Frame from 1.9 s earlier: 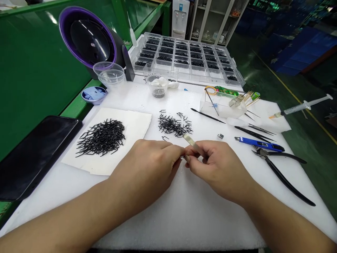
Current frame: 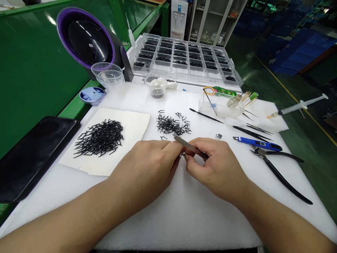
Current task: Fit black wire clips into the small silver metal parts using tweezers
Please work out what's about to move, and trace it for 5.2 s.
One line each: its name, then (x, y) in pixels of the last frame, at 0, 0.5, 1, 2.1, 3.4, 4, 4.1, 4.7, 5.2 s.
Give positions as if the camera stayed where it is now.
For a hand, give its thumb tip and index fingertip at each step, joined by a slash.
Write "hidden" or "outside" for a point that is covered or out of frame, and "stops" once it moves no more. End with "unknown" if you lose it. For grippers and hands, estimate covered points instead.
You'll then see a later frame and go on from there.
long metal tweezers: (193, 148) (193, 148) (199, 146) (208, 139) (209, 147) (213, 146) (213, 146) (258, 118) (261, 120)
black wire clip: hidden hidden (189, 154) (186, 145) (189, 155) (187, 157) (188, 158) hidden hidden
left hand: (172, 155)/(183, 154) (173, 155)/(182, 156) (170, 155)/(176, 153) (184, 147)/(181, 157) (187, 162)/(182, 171) (188, 162)/(184, 172) (187, 163)/(184, 172) (100, 128)/(101, 137) (90, 133)/(91, 139)
right hand: (191, 159)/(191, 165) (192, 158)/(191, 164) (195, 157)/(192, 161) (192, 149)/(190, 157) (195, 162)/(198, 168) (190, 165)/(200, 167) (190, 165)/(200, 168) (242, 108)/(228, 121) (252, 104)/(242, 128)

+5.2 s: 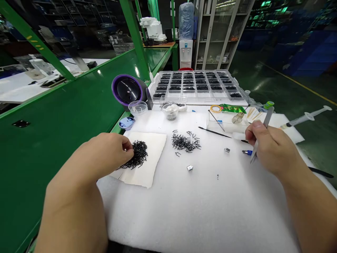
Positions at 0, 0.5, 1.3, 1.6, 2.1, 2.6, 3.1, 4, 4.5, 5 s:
long metal tweezers: (262, 134) (244, 138) (231, 143) (237, 152) (238, 150) (246, 145) (256, 176) (251, 182) (255, 184) (253, 200)
small silver metal block: (190, 168) (189, 166) (194, 172) (198, 181) hidden hidden hidden (199, 180) (203, 181) (205, 180)
left hand: (128, 151)/(128, 155) (192, 169)/(193, 164) (192, 173)/(195, 172) (194, 180)/(198, 181) (212, 196)/(220, 175) (208, 194)/(213, 174) (207, 199)/(214, 177) (195, 182)/(197, 183) (198, 181)/(199, 184) (200, 180)/(202, 181)
right hand: (250, 121)/(248, 142) (234, 142)/(235, 149) (210, 146)/(209, 146) (222, 165)/(221, 166) (228, 166)/(226, 167) (229, 161)/(228, 162) (226, 176)/(225, 174) (221, 177)/(219, 175) (222, 179)/(220, 178) (218, 188)/(215, 189)

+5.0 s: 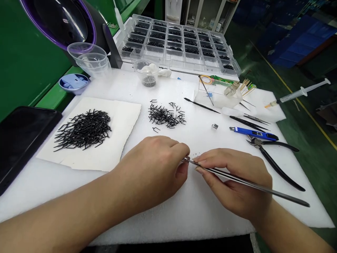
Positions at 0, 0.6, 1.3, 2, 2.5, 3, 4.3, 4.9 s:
long metal tweezers: (244, 181) (243, 181) (244, 191) (243, 161) (238, 162) (246, 165) (245, 175) (244, 180)
small silver metal block: (186, 160) (186, 159) (187, 155) (187, 153) (187, 150) (188, 154) (189, 154) (185, 154)
left hand: (181, 161)/(184, 161) (181, 161)/(183, 161) (185, 158)/(192, 158) (185, 154)/(189, 154) (185, 150)/(195, 147) (186, 154)/(195, 155) (187, 155)/(196, 157) (190, 156)/(197, 157)
right hand: (202, 169)/(199, 172) (202, 167)/(199, 169) (201, 167)/(198, 168) (207, 157)/(207, 156) (206, 157)/(203, 157) (208, 158)/(207, 159) (205, 162)/(202, 161) (202, 162)/(201, 161)

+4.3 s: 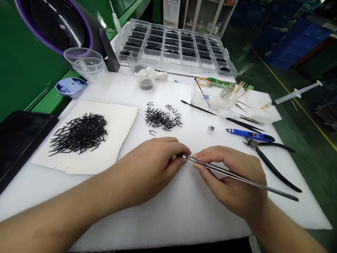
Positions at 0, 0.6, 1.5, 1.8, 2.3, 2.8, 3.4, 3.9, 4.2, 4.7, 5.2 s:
long metal tweezers: (240, 178) (238, 183) (237, 158) (231, 162) (228, 163) (231, 163) (245, 174) (242, 174) (241, 177) (241, 187) (246, 183)
left hand: (183, 158)/(192, 159) (186, 159)/(194, 160) (184, 156)/(190, 156) (184, 154)/(191, 155) (185, 150)/(191, 150) (189, 160)/(189, 159) (190, 162)/(187, 163) (189, 162)/(188, 162) (187, 162)/(188, 165) (185, 162)/(189, 164) (183, 160)/(188, 163)
right hand: (200, 165)/(198, 164) (198, 165)/(196, 164) (203, 157)/(203, 156) (201, 161)/(198, 159) (200, 160)/(198, 161) (201, 160)/(199, 160) (202, 166)/(201, 166) (200, 166)/(200, 166) (200, 164)/(199, 165) (198, 167)/(196, 167) (201, 166)/(201, 167)

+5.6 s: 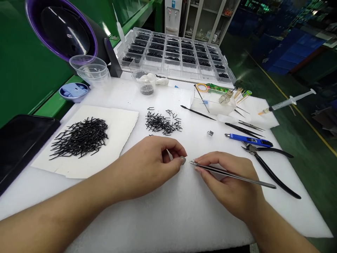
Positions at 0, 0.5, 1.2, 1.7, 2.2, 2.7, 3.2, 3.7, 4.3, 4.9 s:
long metal tweezers: (232, 175) (231, 174) (230, 173) (231, 172) (230, 173) (242, 182) (240, 182) (241, 182) (241, 183) (238, 185)

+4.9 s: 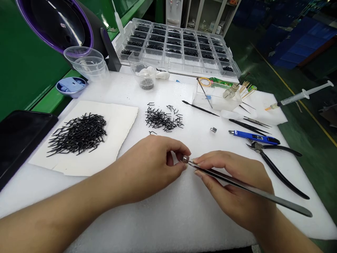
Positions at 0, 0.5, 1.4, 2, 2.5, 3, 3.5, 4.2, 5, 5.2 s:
long metal tweezers: (244, 186) (244, 189) (263, 136) (240, 118) (244, 170) (222, 181) (240, 179) (258, 141) (281, 114) (238, 121)
small silver metal block: (185, 159) (186, 160) (186, 159) (186, 151) (181, 144) (178, 145) (181, 143) (177, 144) (177, 149) (167, 131)
small silver metal block: (213, 130) (213, 130) (213, 130) (208, 125) (185, 143) (178, 144) (184, 142) (213, 120) (213, 128) hidden
left hand: (187, 162)/(191, 162) (185, 162)/(189, 162) (190, 168)/(190, 163) (187, 157)/(192, 151) (179, 150)/(195, 144) (176, 149)/(188, 151) (178, 149)/(193, 142) (179, 149)/(185, 139) (180, 154)/(180, 148) (173, 136)/(169, 131)
right hand: (201, 170)/(198, 170) (201, 170)/(197, 171) (244, 139)/(233, 129) (208, 130)/(207, 126) (193, 151)/(184, 142) (187, 153)/(171, 144) (190, 153)/(182, 142) (213, 129)/(213, 123) (252, 101)/(229, 113) (214, 117)/(204, 123)

